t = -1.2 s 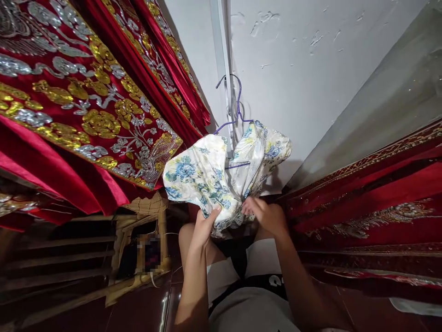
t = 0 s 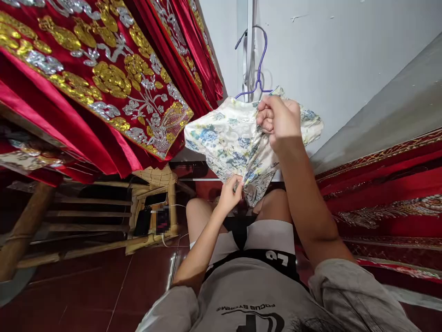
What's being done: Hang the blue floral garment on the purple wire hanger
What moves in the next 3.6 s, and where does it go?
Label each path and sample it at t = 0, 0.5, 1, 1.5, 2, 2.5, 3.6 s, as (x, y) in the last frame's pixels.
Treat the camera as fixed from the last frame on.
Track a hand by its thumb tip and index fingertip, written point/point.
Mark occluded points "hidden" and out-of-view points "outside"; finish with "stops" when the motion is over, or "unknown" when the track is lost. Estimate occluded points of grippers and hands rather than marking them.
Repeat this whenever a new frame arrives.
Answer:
blue floral garment: (245, 148) (246, 148) (246, 147) (258, 156) (248, 192) (238, 174) (245, 165)
left hand: (243, 184)/(244, 186) (251, 119)/(249, 126) (185, 142)/(193, 143) (230, 165)/(230, 172) (250, 170)/(252, 169) (218, 177)/(212, 184) (206, 133)/(207, 128)
right hand: (257, 94)/(257, 114) (249, 126)/(250, 139) (244, 174)/(245, 183) (264, 183)/(266, 192) (248, 176)/(239, 180) (254, 131)/(251, 122) (271, 151)/(278, 158)

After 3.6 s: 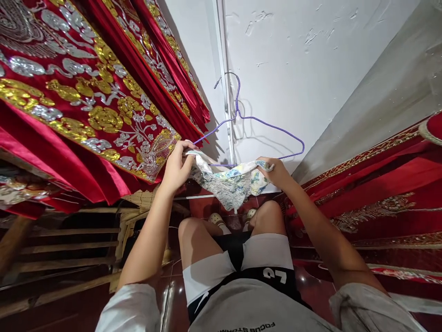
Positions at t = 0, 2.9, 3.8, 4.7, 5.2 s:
blue floral garment: (231, 182) hidden (224, 169) (217, 164) (226, 165)
purple wire hanger: (240, 132) hidden (204, 126) stops
right hand: (254, 167)/(261, 172) (257, 213)/(245, 198) (242, 196)/(243, 203) unknown

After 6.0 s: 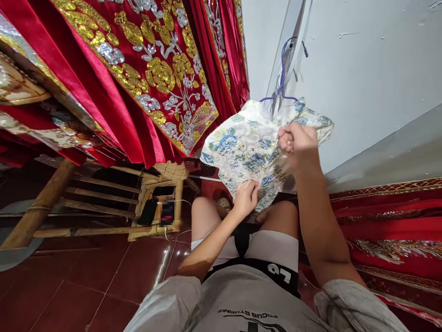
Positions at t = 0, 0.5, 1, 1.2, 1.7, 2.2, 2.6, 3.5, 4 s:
blue floral garment: (257, 150) (261, 152) (254, 144) (255, 146) (273, 179) (267, 203) (241, 182) (248, 180) (248, 178)
left hand: (257, 188)/(260, 189) (262, 138)/(264, 128) (203, 108)/(210, 114) (194, 135)/(199, 128) (253, 172)/(253, 178) (250, 187)/(247, 196) (222, 182)/(211, 189) (205, 164)/(211, 164) (212, 127)/(218, 130)
right hand: (283, 125)/(282, 136) (278, 139)/(275, 147) (259, 158)/(263, 166) (260, 176)/(260, 183) (274, 176)/(263, 182) (272, 181)/(266, 178) (267, 148)/(258, 140) (284, 161)/(275, 159) (284, 164)/(280, 165)

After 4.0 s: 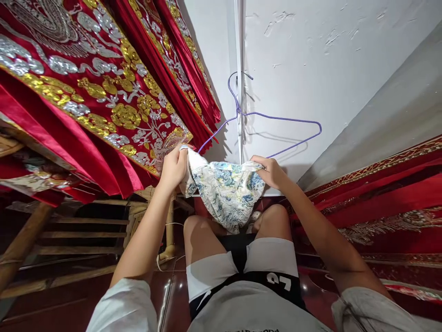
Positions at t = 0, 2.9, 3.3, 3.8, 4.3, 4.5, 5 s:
blue floral garment: (227, 190) (216, 218) (187, 223) (234, 168) (227, 174) (231, 172) (229, 176)
purple wire hanger: (247, 131) hidden (211, 185) (250, 116) (240, 129) stops
right hand: (256, 172)/(252, 173) (236, 233)/(219, 219) (251, 196)/(253, 164) (272, 151)/(282, 137) (256, 186)/(255, 182) (241, 197)/(243, 206) (241, 201)/(246, 210)

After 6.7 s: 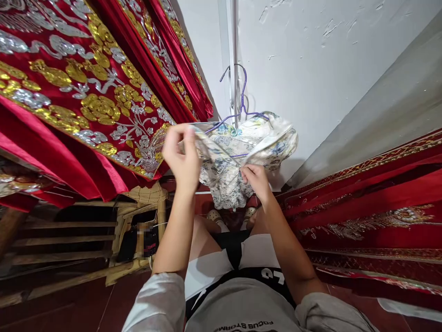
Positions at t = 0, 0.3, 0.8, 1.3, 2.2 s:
blue floral garment: (238, 157) (240, 161) (239, 189) (234, 215) (237, 178)
left hand: (187, 133)/(192, 136) (182, 165)/(187, 164) (210, 177)/(216, 181) (225, 194)/(227, 197) (195, 151)/(196, 153)
right hand: (242, 170)/(245, 180) (243, 193)/(244, 203) (246, 184)/(243, 195) (231, 206)/(233, 202) (271, 165)/(264, 167)

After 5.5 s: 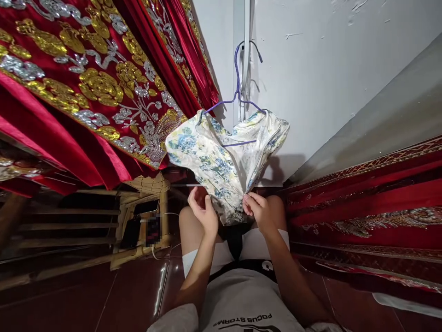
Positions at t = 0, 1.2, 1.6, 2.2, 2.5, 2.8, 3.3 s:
blue floral garment: (227, 164) (245, 155) (237, 155) (243, 204) (247, 197) (230, 180) (232, 181)
left hand: (215, 195)/(207, 188) (244, 129)/(241, 137) unknown
right hand: (243, 195)/(245, 206) (246, 140)/(244, 155) (242, 178)/(244, 191) (248, 180)/(237, 191) (249, 180)/(250, 177) (248, 134)/(244, 122) (249, 145)/(246, 131)

